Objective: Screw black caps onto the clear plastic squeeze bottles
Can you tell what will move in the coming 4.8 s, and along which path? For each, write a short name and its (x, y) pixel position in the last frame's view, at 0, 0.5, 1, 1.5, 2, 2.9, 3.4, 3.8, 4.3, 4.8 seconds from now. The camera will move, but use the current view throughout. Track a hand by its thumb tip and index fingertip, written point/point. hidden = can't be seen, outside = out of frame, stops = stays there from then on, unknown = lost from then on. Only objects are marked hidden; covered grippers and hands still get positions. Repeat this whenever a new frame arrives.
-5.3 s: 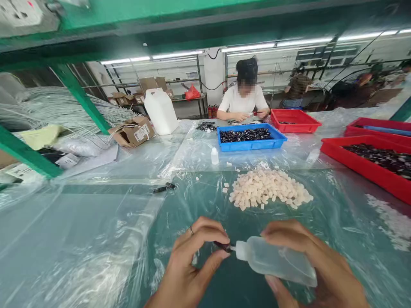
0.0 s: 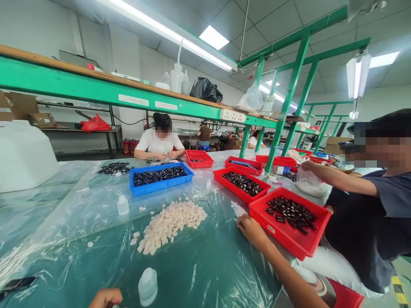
clear plastic squeeze bottle: (148, 287) (148, 287) (148, 287) (148, 287) (148, 287) (148, 287) (148, 287) (148, 287) (148, 287) (156, 281)
small black plastic cap: (21, 283) (21, 283) (21, 283) (21, 283) (21, 283) (21, 283) (21, 283) (21, 283) (11, 294) (112, 275)
right hand: (235, 227)/(236, 222) (218, 230)/(219, 231) (115, 290)/(101, 307) outside outside outside (231, 194)/(232, 195) (187, 213)/(187, 212) (163, 299)/(151, 273) (152, 284)/(155, 278)

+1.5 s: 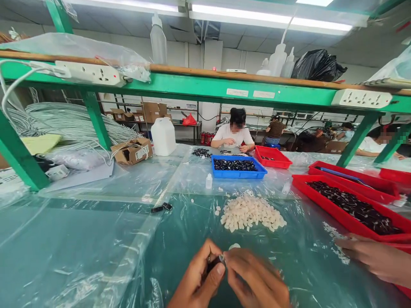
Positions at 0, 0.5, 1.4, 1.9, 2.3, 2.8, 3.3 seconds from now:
clear plastic squeeze bottle: (234, 248) (234, 248) (234, 248) (234, 248) (234, 248) (234, 248) (244, 255)
small black plastic cap: (167, 206) (167, 206) (167, 206) (167, 206) (167, 206) (165, 207) (212, 227)
right hand: (234, 263)/(222, 261) (240, 280)/(226, 274) (214, 282)/(214, 257) (335, 210)/(333, 212) (266, 207)/(264, 207) (247, 274)/(234, 244) (243, 255)/(242, 251)

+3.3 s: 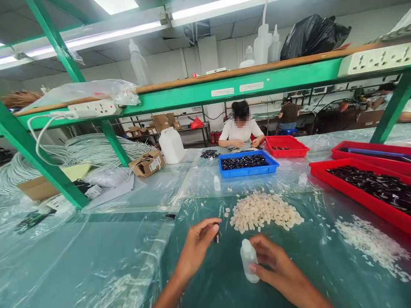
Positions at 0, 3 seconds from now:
clear plastic squeeze bottle: (250, 261) (269, 262)
small black plastic cap: (216, 233) (234, 257)
left hand: (219, 222)/(219, 225) (233, 257)/(238, 256)
right hand: (246, 262)/(248, 257) (270, 267)/(259, 247)

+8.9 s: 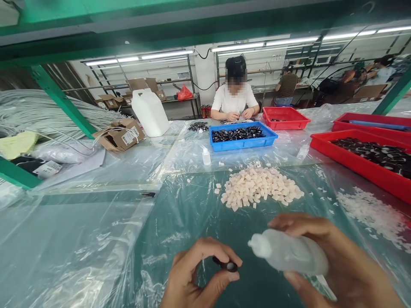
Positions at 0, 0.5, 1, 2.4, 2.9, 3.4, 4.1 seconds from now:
clear plastic squeeze bottle: (289, 252) (250, 240) stops
small black plastic cap: hidden hidden (219, 248) hidden hidden (225, 280) (243, 295)
right hand: (286, 255)/(285, 232) (253, 255)/(253, 228) (277, 204)/(279, 202) (262, 279)/(250, 270) (365, 232)/(367, 229) (358, 243)/(362, 243) outside

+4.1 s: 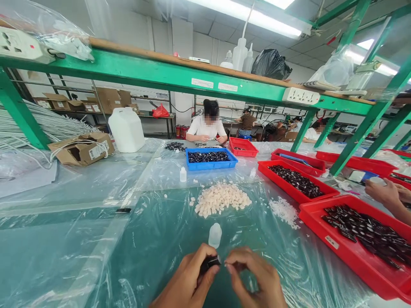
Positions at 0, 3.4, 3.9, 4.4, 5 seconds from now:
small black plastic cap: (210, 263) hidden (279, 224) hidden hidden

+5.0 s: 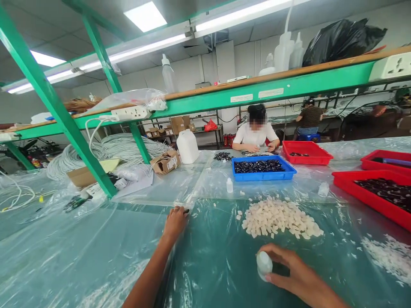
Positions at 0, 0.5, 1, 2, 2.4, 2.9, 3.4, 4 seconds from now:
clear plastic squeeze bottle: (265, 266) (266, 259) (272, 270) (280, 275) (282, 274) (282, 278) (287, 268) (284, 276)
small black plastic cap: (186, 211) (237, 245) (236, 244) (245, 248) (243, 249) (244, 250) (246, 247) (246, 246)
left hand: (190, 211)/(188, 207) (239, 252)/(243, 252) (242, 257)/(251, 255) (243, 263)/(254, 255) (245, 266)/(253, 257) (244, 268)/(254, 258) (242, 266)/(254, 252) (243, 264)/(256, 253)
right hand: (264, 275)/(258, 259) (264, 261)/(261, 253) (271, 278)/(263, 256) (279, 283)/(267, 257) (279, 278)/(270, 256) (277, 280)/(266, 258) (282, 270)/(272, 250) (286, 277)/(272, 257)

